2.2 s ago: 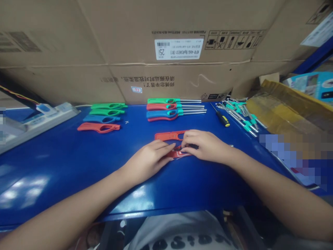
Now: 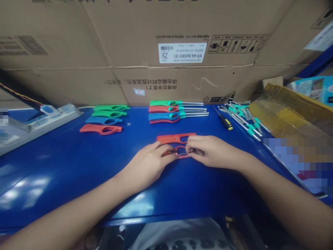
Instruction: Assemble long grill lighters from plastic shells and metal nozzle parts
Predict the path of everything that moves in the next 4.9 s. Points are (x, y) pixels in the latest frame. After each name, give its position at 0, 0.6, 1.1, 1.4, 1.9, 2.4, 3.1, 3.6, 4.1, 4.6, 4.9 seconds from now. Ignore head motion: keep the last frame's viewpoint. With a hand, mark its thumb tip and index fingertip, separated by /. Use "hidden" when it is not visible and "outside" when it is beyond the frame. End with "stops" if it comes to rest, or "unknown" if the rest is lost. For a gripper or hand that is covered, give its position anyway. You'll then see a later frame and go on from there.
left hand: (168, 160)/(179, 156) (171, 163)/(177, 159) (170, 165)/(177, 159) (170, 163)/(178, 158) (169, 163)/(176, 159) (165, 165)/(175, 158) (168, 159)/(174, 157) (169, 158)/(174, 155) (169, 155)/(173, 152) stops
right hand: (191, 154)/(190, 155) (188, 153)/(190, 155) (188, 154)/(191, 155) (190, 158)/(190, 159) (199, 149)/(199, 152) (199, 150)/(201, 154) (246, 116)/(239, 111) (239, 120)/(235, 117) (240, 116)/(237, 117) (246, 114)/(240, 113) (221, 115)/(215, 108)

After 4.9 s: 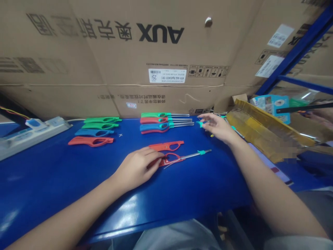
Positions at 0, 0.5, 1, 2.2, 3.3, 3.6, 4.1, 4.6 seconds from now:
teal plastic trigger: (201, 124) (186, 140) (189, 142) (191, 145) (170, 160) stops
left hand: (159, 160)/(165, 158) (158, 159)/(164, 156) (162, 160)/(166, 153) (161, 162)/(166, 156) (164, 168)/(167, 162) (164, 169)/(166, 163) stops
right hand: (203, 125)/(198, 119) (187, 141)/(184, 139) (192, 141)/(185, 140) (193, 148)/(194, 146) (176, 160)/(177, 163) stops

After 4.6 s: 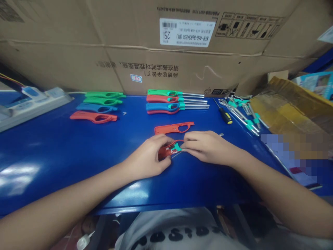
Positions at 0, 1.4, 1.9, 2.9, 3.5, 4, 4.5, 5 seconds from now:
red lighter shell half with metal nozzle: (176, 147) (176, 146) (178, 145) (176, 145) (175, 146) (177, 143) (181, 142) (177, 142)
teal plastic trigger: (177, 147) (178, 147) (180, 145) (175, 147) (172, 146) (175, 143) (181, 140) (179, 141)
clear plastic gas tank with valve: hidden hidden hidden hidden hidden hidden (185, 123) (168, 133)
left hand: (170, 156)/(176, 147) (176, 150)/(176, 146) (172, 148)/(175, 148) (172, 146)/(172, 147) (172, 153)/(172, 138) (163, 150)/(173, 139) (177, 146)/(179, 128) (170, 132)/(172, 133)
right hand: (185, 149)/(184, 150) (184, 149)/(176, 140) (185, 148)/(178, 140) (188, 142)/(183, 131) (244, 107)/(244, 105) (244, 112)/(247, 111) (187, 130)/(191, 130) (177, 153)/(176, 143)

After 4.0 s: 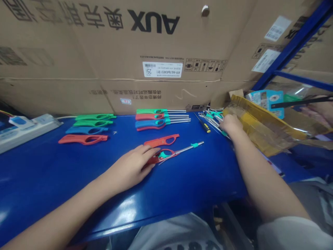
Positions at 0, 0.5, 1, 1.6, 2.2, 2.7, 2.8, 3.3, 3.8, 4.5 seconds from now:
clear plastic gas tank with valve: hidden (170, 136) (156, 147) (149, 150) (154, 152) (157, 155) stops
left hand: (153, 163)/(161, 152) (164, 157)/(165, 141) (157, 146)/(160, 146) (154, 141)/(155, 151) (159, 148)/(155, 160) (162, 153)/(161, 162) (162, 153)/(161, 162) (162, 154)/(162, 161) stops
right hand: (219, 122)/(222, 121) (172, 142)/(176, 142) (166, 164)/(164, 155) (169, 155)/(169, 156) (168, 150)/(169, 151) (168, 153)/(169, 155) stops

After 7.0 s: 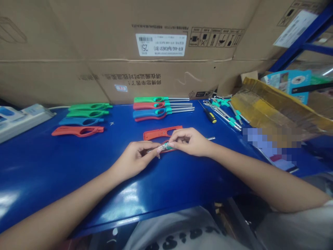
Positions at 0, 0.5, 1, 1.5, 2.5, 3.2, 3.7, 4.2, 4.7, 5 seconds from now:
clear plastic gas tank with valve: (158, 149) (159, 147) (159, 146) (155, 148) (153, 151) (153, 152) (152, 152) hidden hidden hidden
left hand: (163, 151)/(163, 155) (163, 148)/(164, 153) (164, 148)/(165, 154) (158, 150)/(157, 150) (151, 156)/(155, 155) (153, 155)/(156, 155) (153, 156)/(152, 153) (161, 158)/(170, 152) stops
right hand: (168, 146)/(170, 147) (169, 143)/(170, 145) (168, 143)/(170, 145) (170, 138)/(169, 140) (172, 155)/(163, 151) (171, 163)/(161, 152) (176, 146)/(174, 148) (179, 148)/(178, 150) (180, 152)/(178, 154) (181, 153)/(179, 157)

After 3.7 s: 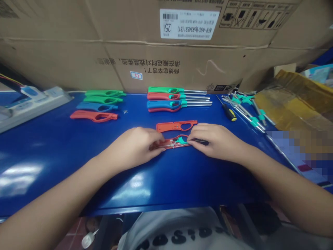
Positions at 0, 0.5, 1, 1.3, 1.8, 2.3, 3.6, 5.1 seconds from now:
left hand: (166, 148)/(165, 145) (174, 151)/(184, 146) (174, 150)/(183, 146) (174, 150)/(183, 146) (174, 151)/(183, 146) (175, 151)/(182, 148) (174, 151)/(183, 147) (165, 148)/(168, 146)
right hand: (191, 141)/(188, 143) (194, 143)/(192, 145) (194, 147)/(192, 149) (195, 148)/(192, 152) (195, 151)/(190, 152) (191, 150)/(191, 156) (189, 151)/(189, 157) (191, 137)/(181, 132)

